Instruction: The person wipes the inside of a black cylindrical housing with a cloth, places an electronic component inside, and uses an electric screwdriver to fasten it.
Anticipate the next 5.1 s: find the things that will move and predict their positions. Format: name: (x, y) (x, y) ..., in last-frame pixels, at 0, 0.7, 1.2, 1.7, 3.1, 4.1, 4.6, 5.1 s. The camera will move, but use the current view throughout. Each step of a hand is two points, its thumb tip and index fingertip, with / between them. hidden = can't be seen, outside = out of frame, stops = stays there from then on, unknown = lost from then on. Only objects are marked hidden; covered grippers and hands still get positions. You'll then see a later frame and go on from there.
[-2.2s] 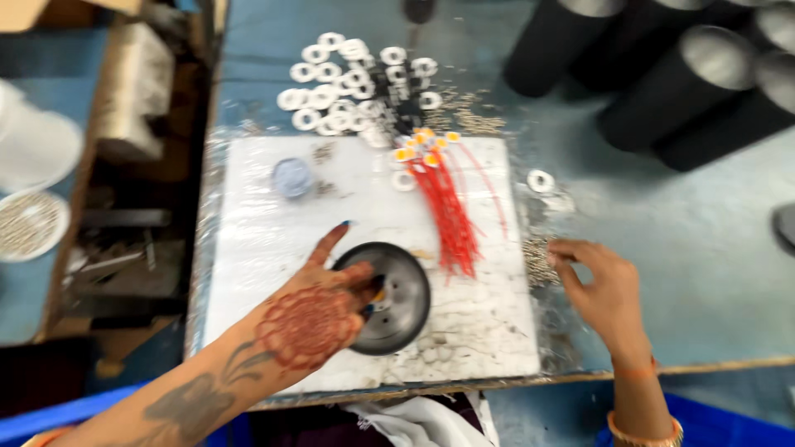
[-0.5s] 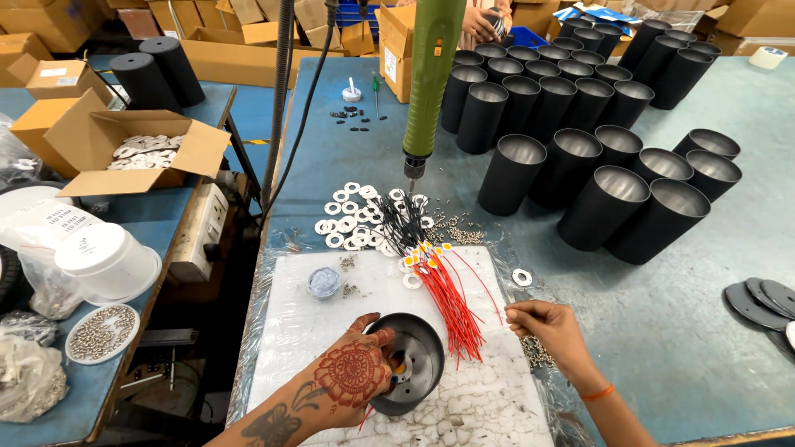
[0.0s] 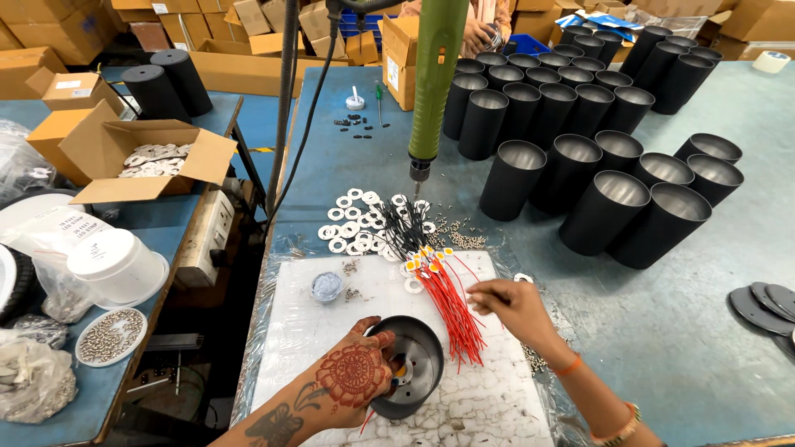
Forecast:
black cylindrical housing: (401, 366) (402, 358) (397, 329) (403, 328) (401, 358) (398, 356) (400, 354) (403, 351)
green electric screwdriver: (435, 77) (435, 77) (401, 78) (392, 101) (452, 84) (431, 78) (419, 55) (453, 116)
small silver screw: (470, 302) (419, 195) (399, 213) (391, 239) (420, 240) (411, 221) (408, 196) (423, 280)
left hand: (369, 395)/(380, 389) (366, 370)/(376, 362) (383, 340)/(390, 335) (388, 334)/(395, 329) (366, 383)/(375, 377) (365, 379)/(374, 375) (366, 383)/(373, 379) (360, 367)/(367, 365)
right hand: (479, 294)/(470, 288) (420, 203)/(418, 189) (398, 220)/(395, 206) (395, 253)/(384, 231) (423, 248)/(418, 228) (414, 226)/(413, 212) (421, 109)/(416, 73) (462, 119)/(418, 116)

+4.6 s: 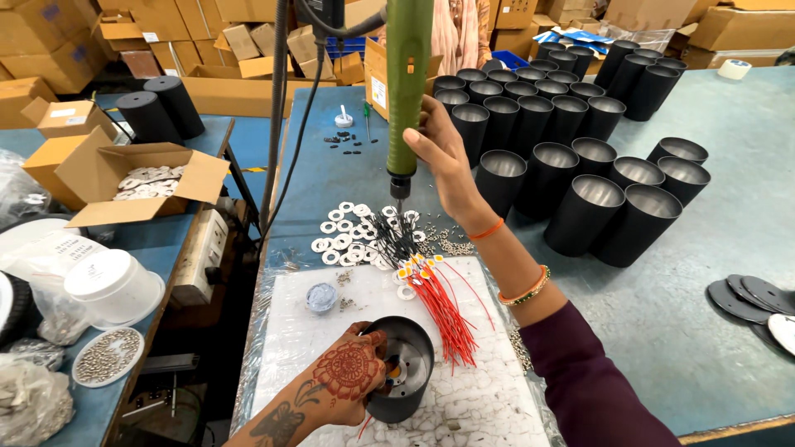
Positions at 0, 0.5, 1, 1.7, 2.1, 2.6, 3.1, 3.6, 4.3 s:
green electric screwdriver: (407, 81) (440, 139) (476, 151) (493, 261) (468, 274) (466, 281) (459, 291) (454, 288) (554, 254)
small silver screw: (400, 214) (416, 294) (426, 329) (377, 370) hidden hidden hidden hidden hidden
left hand: (363, 399)/(371, 395) (357, 383)/(364, 381) (356, 384)/(364, 382) (368, 397)/(377, 397) (370, 396)/(378, 398) (372, 399)/(380, 397) (373, 401)/(381, 404) (380, 391)/(393, 393) (325, 360)/(356, 336)
right hand: (411, 133)/(405, 99) (447, 144)/(408, 141) (528, 127)/(432, 175) (531, 279)/(445, 294) (471, 298)/(421, 298) (470, 297)/(421, 300) (455, 312)/(410, 312) (441, 314)/(404, 314) (602, 260)/(533, 255)

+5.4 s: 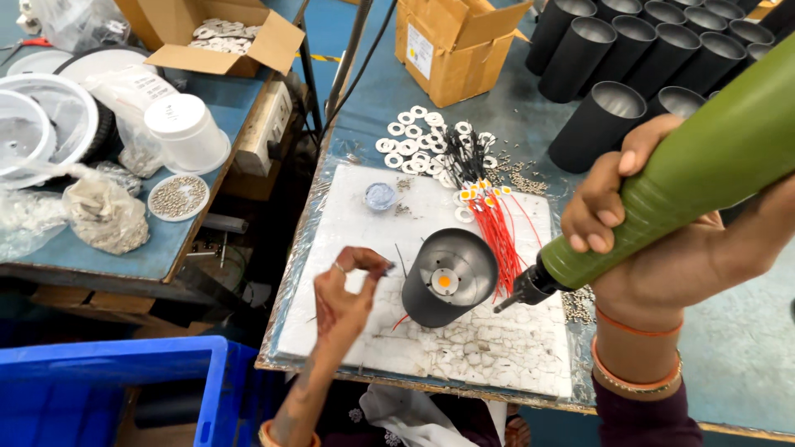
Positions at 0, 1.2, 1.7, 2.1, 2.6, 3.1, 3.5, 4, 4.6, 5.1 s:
green electric screwdriver: (677, 174) (599, 153) (581, 152) (577, 163) (577, 179) (586, 209) (579, 208) (577, 212) (600, 192) (587, 190)
small silver screw: (386, 269) (426, 295) hidden hidden hidden hidden hidden hidden hidden hidden
left hand: (383, 267)/(377, 260) (431, 301)/(407, 277) (458, 323)/(400, 247) (460, 322)/(418, 252) (459, 319)/(418, 251) (449, 317)/(417, 252) stops
right hand: outside/(630, 212) (713, 188)/(540, 198) (599, 192)/(510, 179) (573, 203)/(503, 184) (563, 208)/(504, 190) (606, 218)/(516, 207) (578, 213)/(503, 207) (566, 227)/(496, 206) (640, 211)/(538, 195) (585, 209)/(505, 195)

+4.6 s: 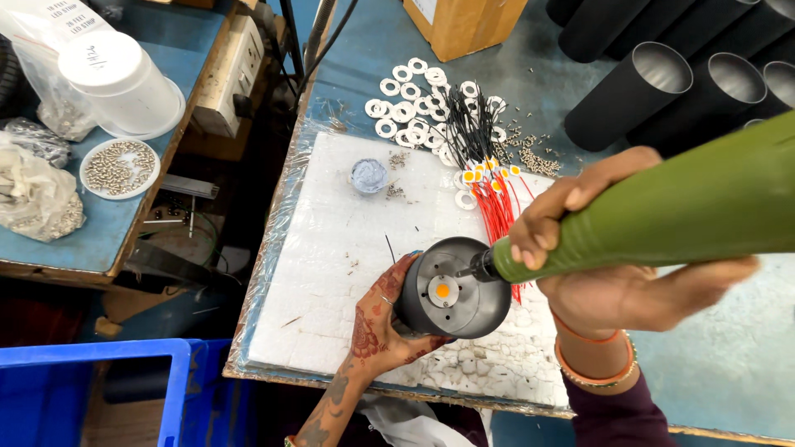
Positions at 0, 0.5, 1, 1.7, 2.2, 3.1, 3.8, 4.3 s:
black cylindrical housing: (453, 288) (452, 290) (452, 290) (448, 291) (444, 292) (457, 329) (449, 316) (444, 315)
green electric screwdriver: (658, 211) (643, 208) (650, 202) (588, 44) (588, 44) (588, 44) hidden hidden
left hand: (451, 337)/(411, 256) (450, 338)/(413, 258) (449, 337)/(412, 258) (450, 339)/(415, 260) (449, 338)/(416, 259) (438, 349)/(422, 285) (439, 351)/(419, 276) (437, 349)/(418, 276)
right hand: (764, 287)/(587, 221) (682, 279)/(542, 218) (723, 277)/(562, 219) (463, 283)/(453, 269) (457, 294)/(460, 285) (548, 324)/(548, 319) (452, 322)/(463, 308) (443, 324)/(453, 310)

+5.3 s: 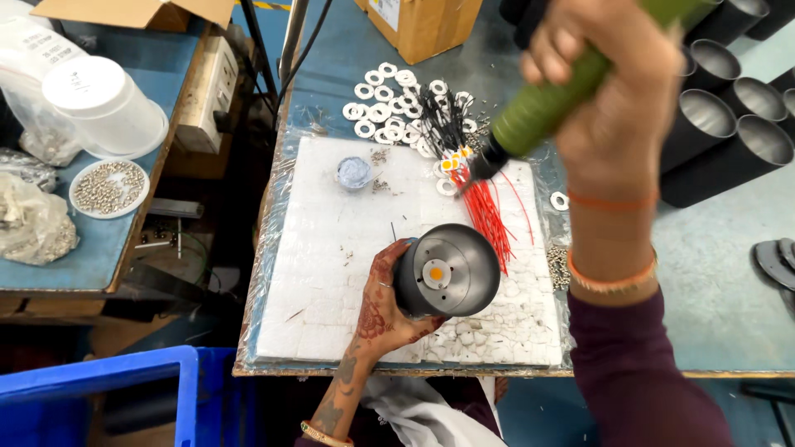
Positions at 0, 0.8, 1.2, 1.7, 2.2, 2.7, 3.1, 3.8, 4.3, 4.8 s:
black cylindrical housing: (447, 272) (451, 259) (447, 255) (445, 256) (447, 257) (449, 266) (447, 269) (441, 278) (443, 287) (454, 281)
green electric screwdriver: (571, 81) (620, 173) (609, 179) (601, 167) (593, 144) (615, 190) (594, 189) (475, 187) (431, 201) (657, 154)
right hand: (592, 10)/(596, 37) (534, 194)/(541, 188) (518, 207)/(530, 193) (522, 218)/(527, 191) (506, 198)/(514, 172) (550, 206)/(561, 172) (491, 218)/(506, 199) (408, 237)/(413, 210) (400, 258)/(398, 215) (601, 181)/(608, 157)

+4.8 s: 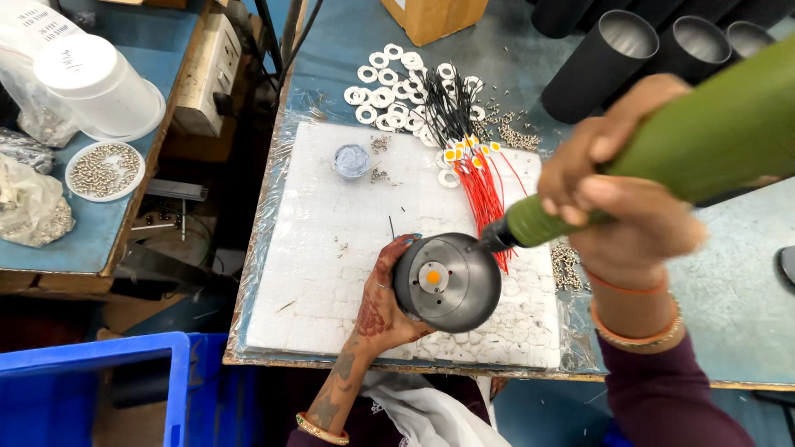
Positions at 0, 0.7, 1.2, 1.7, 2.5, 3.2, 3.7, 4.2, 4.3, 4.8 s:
black cylindrical housing: (446, 282) (450, 283) (451, 262) (458, 260) stops
green electric screwdriver: (671, 151) (670, 198) outside outside outside outside outside (752, 74) (748, 81) (752, 91)
small silver screw: hidden hidden hidden hidden hidden (507, 330) (443, 294) (450, 280) (454, 281) (476, 315)
left hand: (445, 319)/(406, 244) (446, 316)/(407, 239) (440, 319)/(379, 248) (565, 297)/(571, 289) (548, 251)/(549, 242) (478, 339)/(491, 325) (433, 304)/(410, 279) (440, 294)/(397, 270) (441, 293)/(402, 270) (462, 297)/(426, 272)
right hand: (604, 183)/(613, 157) (718, 206)/(705, 152) outside/(728, 146) outside/(761, 152) outside/(772, 150) outside outside/(736, 114) outside/(649, 129) outside/(652, 130) outside/(657, 141)

